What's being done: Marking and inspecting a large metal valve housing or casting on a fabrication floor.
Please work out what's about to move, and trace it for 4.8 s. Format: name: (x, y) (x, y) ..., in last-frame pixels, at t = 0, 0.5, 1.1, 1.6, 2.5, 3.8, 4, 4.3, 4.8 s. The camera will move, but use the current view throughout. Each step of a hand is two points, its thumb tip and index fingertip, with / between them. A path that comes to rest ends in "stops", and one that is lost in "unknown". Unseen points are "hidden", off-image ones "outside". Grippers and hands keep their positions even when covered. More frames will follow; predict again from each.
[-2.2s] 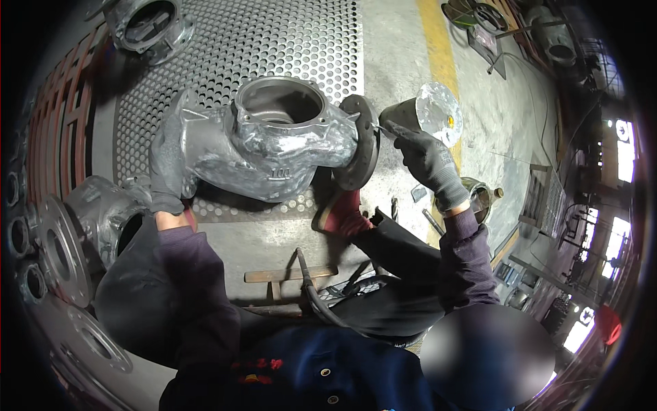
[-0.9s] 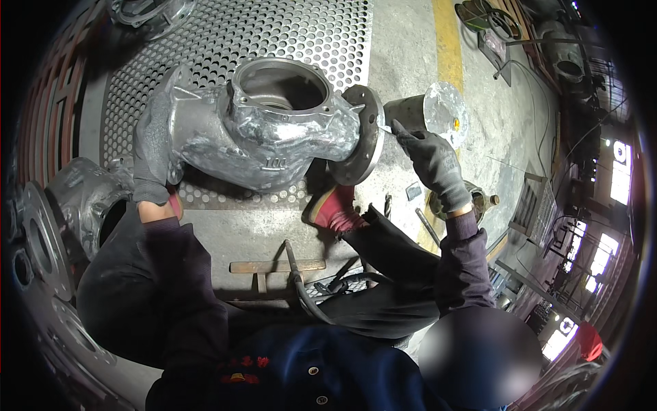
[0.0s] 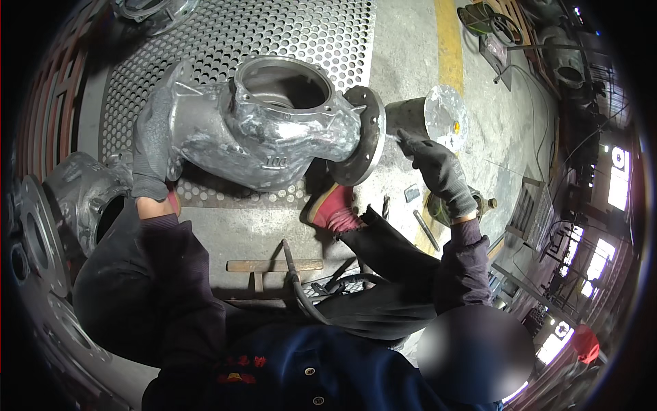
large grey flanged valve housing: (267, 129) (274, 128) (272, 128) (274, 127) (273, 128) (266, 129) (268, 129) (253, 133) (249, 136)
small thin metal scraper: (393, 137) (396, 141) (392, 136) (389, 147) (390, 127) (390, 104) (393, 114) (396, 120) (401, 129)
left hand: (167, 91)/(176, 80) (174, 88)/(181, 71) (172, 94)/(177, 77) (174, 91)/(179, 72) (177, 92)/(182, 68) (185, 91)/(183, 77) (183, 89)/(180, 79) (181, 83)/(182, 71) (176, 79)/(180, 74)
right hand: (422, 157)/(405, 134) (418, 165)/(406, 146) (401, 152)/(392, 144) (412, 172)/(402, 157) (418, 153)/(402, 129) (420, 113)/(414, 106) (413, 116)/(411, 111) (412, 124)/(413, 123) (428, 126)/(413, 120)

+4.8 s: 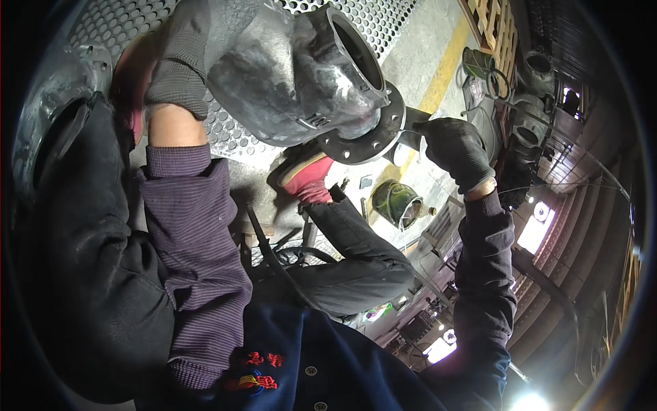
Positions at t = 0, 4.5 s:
right hand: (431, 139)/(420, 128) (417, 163)/(409, 156)

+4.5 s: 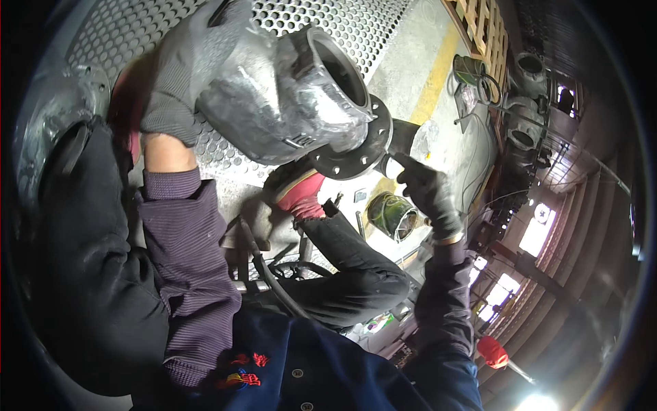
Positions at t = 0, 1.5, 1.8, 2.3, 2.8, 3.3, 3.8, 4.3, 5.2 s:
small thin metal scraper: (389, 153) (387, 147) (394, 140) (392, 140) (389, 135) (394, 130) (407, 115) (394, 163) hidden
left hand: (232, 8)/outside (215, 25)/outside (210, 22)/(205, 3) (221, 23)/outside (212, 20)/(211, 3) (213, 19)/(216, 3) (217, 9)/outside (223, 9)/outside outside
right hand: (408, 175)/(399, 169) (400, 169)/(390, 157) (404, 163)/(399, 142) (407, 163)/(396, 166) (405, 155)/(397, 141) (417, 146)/(409, 128) (425, 125)/(418, 117) (399, 191)/(400, 170) (383, 160)/(377, 150)

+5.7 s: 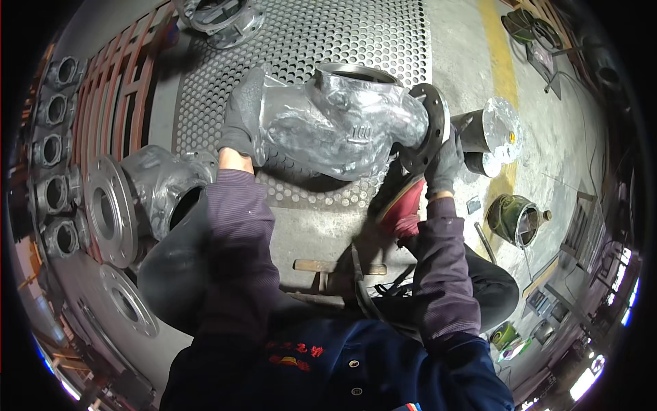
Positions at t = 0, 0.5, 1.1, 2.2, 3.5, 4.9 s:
large grey flanged valve housing: (341, 123) (332, 103) (346, 105) (328, 169) (338, 154) (341, 154)
small thin metal scraper: hidden (447, 83) hidden (449, 164) hidden (367, 168)
left hand: (257, 73)/(271, 78) (253, 79)/(272, 79) (258, 122)/(269, 119) (250, 160)/(266, 142) (238, 138)/(262, 131) (245, 137)/(261, 130)
right hand: (438, 135)/(443, 121) (439, 93)/(436, 92) (427, 127)/(439, 112) (445, 178)/(446, 167) (398, 171)/(394, 155) (387, 191)/(376, 170)

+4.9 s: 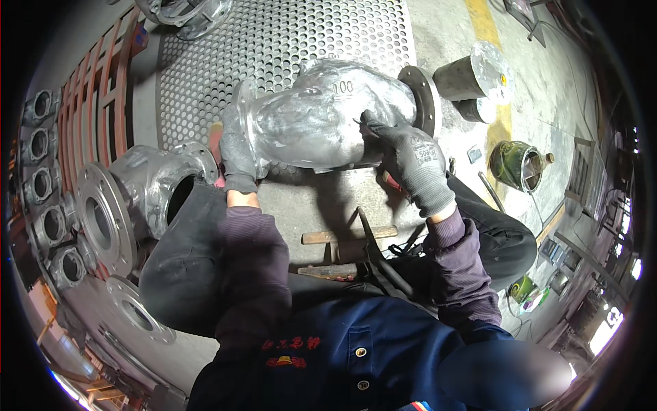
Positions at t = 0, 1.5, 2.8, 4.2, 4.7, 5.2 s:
large grey flanged valve housing: (331, 116) (332, 117) (328, 113) (318, 61) (321, 48) (325, 81)
small thin metal scraper: (360, 122) (369, 111) (435, 100) hidden (432, 42) (435, 77)
left hand: (228, 116)/(243, 107) (233, 111)/(249, 103) (233, 122)/(233, 108) (220, 59)/(236, 48) (246, 72)/(239, 59) (223, 87)/(238, 78)
right hand: (385, 143)/(370, 123) (402, 132)/(385, 110) (426, 110)/(423, 105) (418, 61)/(419, 51) (418, 56)/(418, 46) (424, 83)/(420, 80)

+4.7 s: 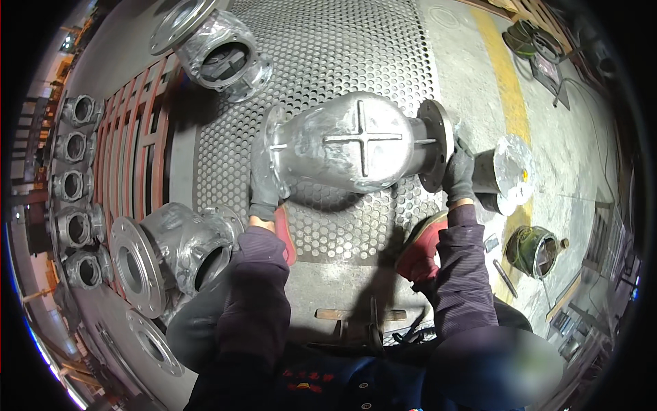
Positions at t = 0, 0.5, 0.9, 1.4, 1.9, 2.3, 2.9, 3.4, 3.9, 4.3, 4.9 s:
large grey flanged valve housing: (351, 142) (353, 174) (355, 195) (353, 196) (354, 195) (355, 197) stops
small thin metal scraper: (458, 132) (458, 169) (476, 195) (411, 202) (411, 202) (410, 201) (412, 206) (415, 202) (406, 193) (405, 200) (404, 211)
left hand: (280, 161)/(274, 145) (258, 168)/(272, 160) (265, 190)/(266, 175) (265, 190)/(272, 178) (274, 199)/(272, 185) (272, 196)/(265, 178) (267, 193)/(262, 177) (264, 191)/(268, 178) (264, 191)/(268, 178) (269, 194)/(267, 180) (271, 186)/(278, 175)
right hand: (444, 148)/(444, 136) (447, 177)/(443, 171) (465, 209)/(467, 197) (429, 231)/(420, 202) (428, 231)/(428, 217) (432, 231)/(427, 207) (442, 216)/(431, 206) (436, 212)/(424, 196) (433, 207)/(424, 190) (452, 207)/(444, 196) (437, 237)/(429, 217)

